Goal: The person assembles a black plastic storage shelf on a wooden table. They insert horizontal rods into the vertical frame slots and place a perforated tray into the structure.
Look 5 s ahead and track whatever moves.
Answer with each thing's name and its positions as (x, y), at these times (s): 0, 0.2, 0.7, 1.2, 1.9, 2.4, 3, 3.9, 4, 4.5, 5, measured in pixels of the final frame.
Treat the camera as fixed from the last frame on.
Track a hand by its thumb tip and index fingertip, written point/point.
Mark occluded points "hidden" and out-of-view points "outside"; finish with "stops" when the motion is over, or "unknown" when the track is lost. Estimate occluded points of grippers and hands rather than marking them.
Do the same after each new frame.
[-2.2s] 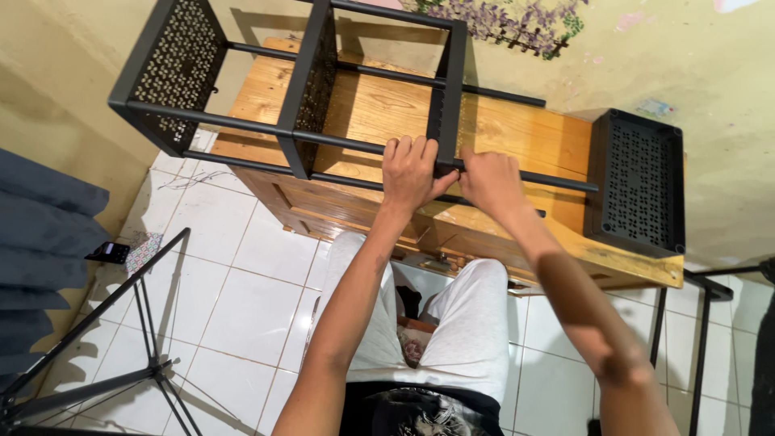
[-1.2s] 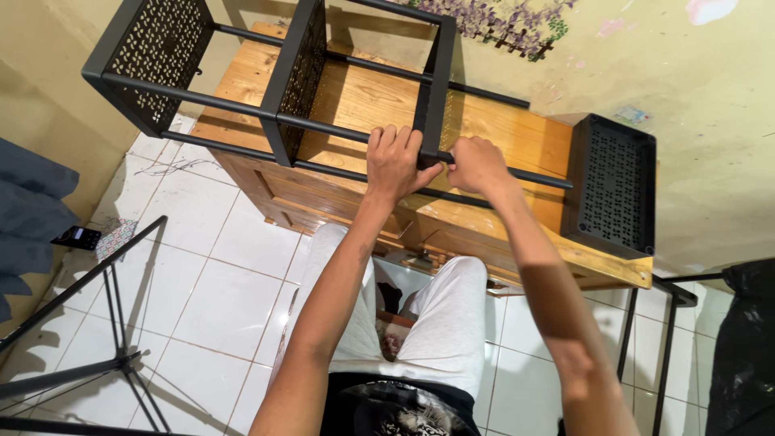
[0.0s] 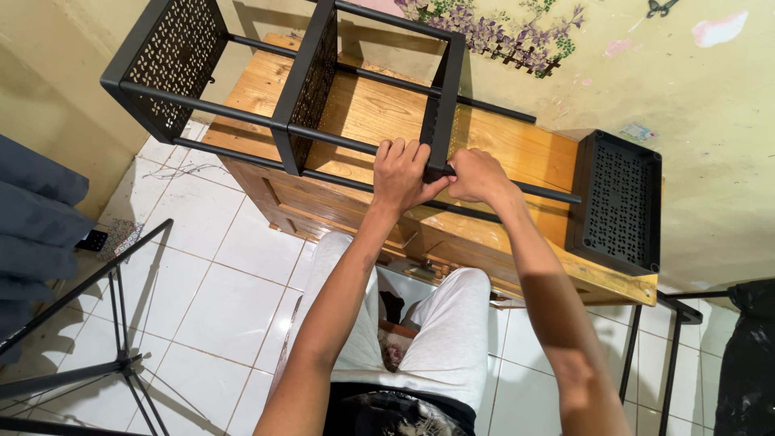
black rod: (513, 185) (511, 186) (511, 187) (517, 190) (501, 233) (492, 234) (486, 219) (621, 197) (608, 195) (589, 195) (588, 194)
left hand: (457, 176)/(421, 161) (450, 176)/(422, 159) (452, 175)/(420, 163) (454, 176)/(421, 164) (453, 179)/(454, 157) (472, 205)/(474, 196) (458, 191)/(455, 166) (581, 239)/(591, 220) (587, 238)/(597, 218) (585, 238)/(591, 219) (583, 240)/(592, 222)
right hand: (459, 182)/(459, 182) (457, 175)/(456, 161) (464, 167)/(464, 171) (469, 187)/(474, 186) (468, 220)/(481, 215) (469, 235)/(472, 229) (532, 253)/(523, 249) (615, 235)/(625, 228) (610, 225)/(620, 220) (599, 228)/(605, 224) (602, 229)/(603, 224)

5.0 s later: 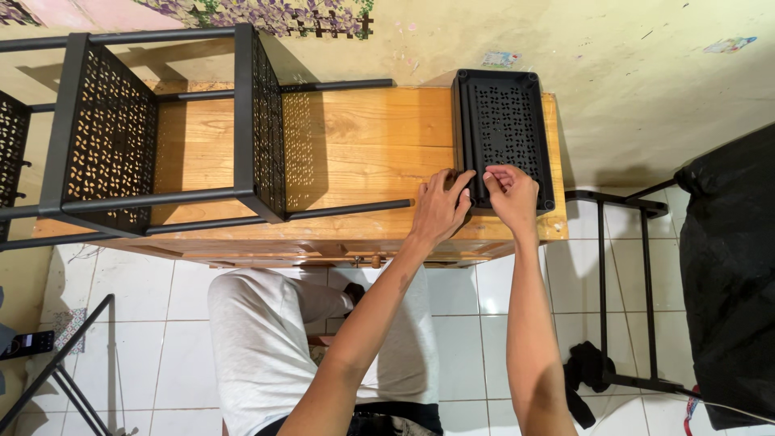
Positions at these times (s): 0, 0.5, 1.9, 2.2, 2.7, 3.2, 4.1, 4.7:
black plastic shelf frame: (107, 136) (107, 136) (107, 136) (107, 136) (107, 146) (127, 139) (98, 144) (64, 103)
black rod: (475, 139) (478, 138) (499, 143) stops
black rod: (349, 210) (349, 210) (349, 210) (349, 210) (341, 207) (351, 205) (360, 220) (351, 132)
left hand: (467, 193)/(471, 172) (468, 193)/(473, 169) (438, 194)/(434, 193) (368, 202)/(360, 209) (253, 217)/(242, 210) (258, 217)/(251, 206) (248, 225)/(236, 210) (215, 141)/(200, 122)
right hand: (488, 174)/(490, 168) (493, 175)/(491, 171) (464, 191)/(466, 191) (397, 194)/(400, 193) (312, 205)/(310, 196) (292, 217)/(303, 204) (284, 228)/(293, 213) (269, 138)/(279, 128)

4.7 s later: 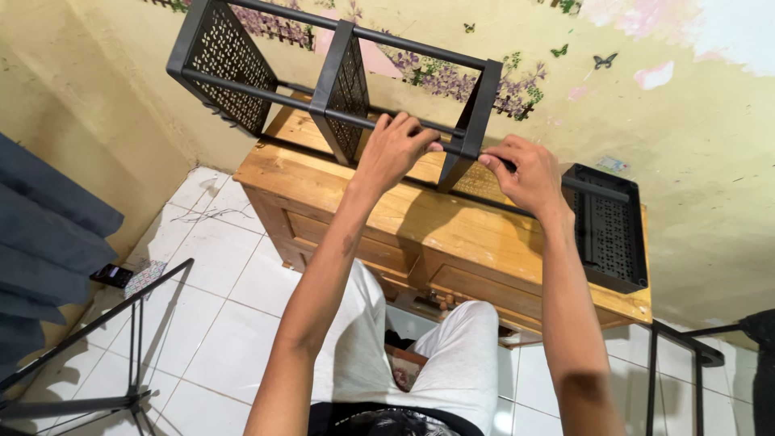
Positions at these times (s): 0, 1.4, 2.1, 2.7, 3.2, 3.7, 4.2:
black rod: (541, 174) (555, 157) (557, 154) (558, 149) (560, 153) (554, 151) (553, 155)
left hand: (440, 150)/(432, 136) (474, 106)/(454, 131) (486, 111)/(458, 125) (490, 131)/(484, 120) (490, 135)/(485, 123) (476, 128)/(482, 109) (472, 126)/(482, 108)
right hand: (481, 160)/(486, 157) (499, 132)/(496, 137) (497, 147)/(500, 140) (496, 139)/(506, 124) (500, 136)/(502, 137) (496, 149)/(506, 127) (500, 145)/(499, 146)

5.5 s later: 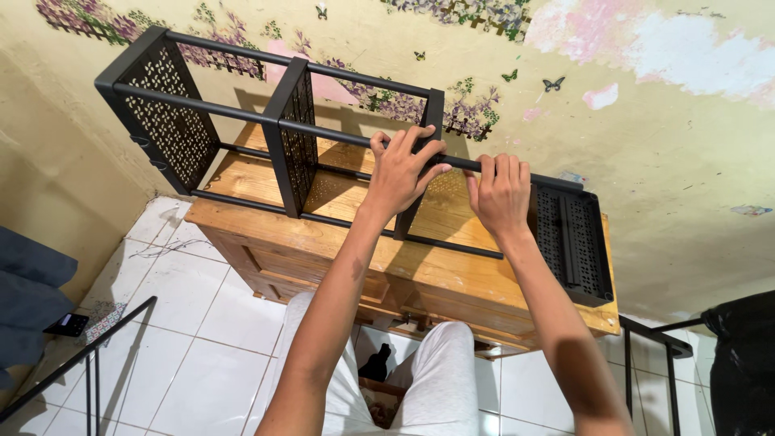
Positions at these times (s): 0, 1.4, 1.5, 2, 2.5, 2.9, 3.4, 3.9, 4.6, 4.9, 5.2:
right hand: (474, 176)/(484, 165) (444, 144)/(458, 169) (444, 146)/(457, 164) (459, 169)/(471, 160) (461, 170)/(472, 154) (467, 168)/(471, 158) (465, 169)/(472, 160) (463, 169)/(467, 161) (459, 172)/(470, 161) (460, 171)/(469, 160) (460, 175)/(478, 161)

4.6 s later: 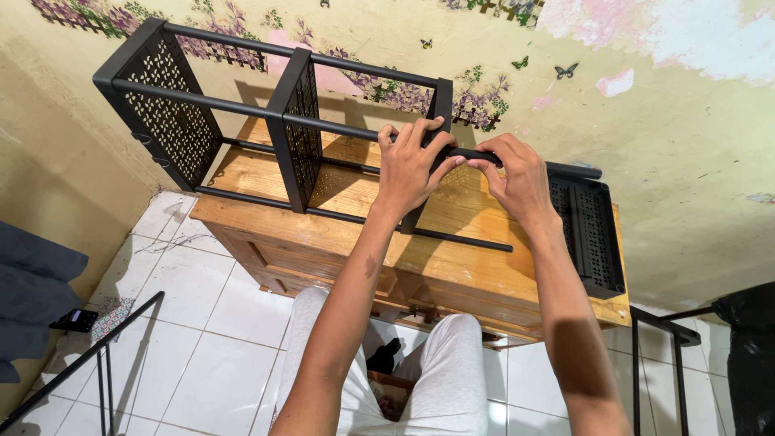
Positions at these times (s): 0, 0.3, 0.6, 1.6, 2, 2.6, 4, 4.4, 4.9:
black rod: (526, 162) (528, 165) (529, 169) (534, 165) (542, 197) (524, 248) (576, 229) (589, 227) (589, 227)
left hand: (463, 160)/(450, 144) (462, 159)/(452, 142) (455, 159)/(450, 143) (459, 160)/(453, 139) (460, 164)/(462, 132) (488, 221)/(491, 186) (544, 276)/(547, 260) (544, 275)/(546, 255) (548, 277)/(549, 242)
right hand: (470, 162)/(482, 150) (471, 161)/(480, 149) (471, 165)/(490, 150) (481, 163)/(490, 151) (505, 175)/(511, 165) (490, 223)/(494, 203) (550, 264)/(559, 256) (573, 262)/(579, 250) (575, 263)/(580, 254)

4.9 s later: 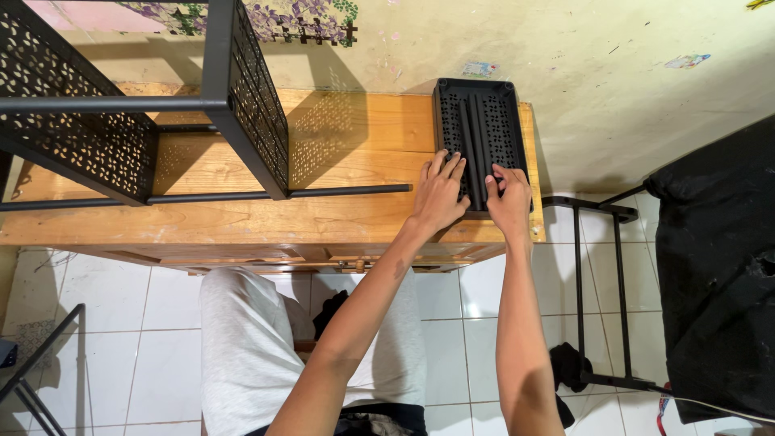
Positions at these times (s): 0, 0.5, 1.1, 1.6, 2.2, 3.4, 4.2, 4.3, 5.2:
left hand: (464, 200)/(459, 160) (475, 212)/(462, 163) (473, 198)/(468, 161) (474, 205)/(467, 158) (472, 202)/(465, 159) (471, 192)/(466, 156) (473, 193)/(478, 167) (474, 192)/(479, 167) (429, 173)/(427, 149)
right hand: (489, 178)/(494, 166) (487, 183)/(497, 163) (483, 188)/(489, 165) (478, 199)/(488, 166) (476, 203)/(485, 165) (477, 195)/(488, 164) (479, 196)/(483, 177) (479, 194)/(483, 176) (462, 172)/(492, 126)

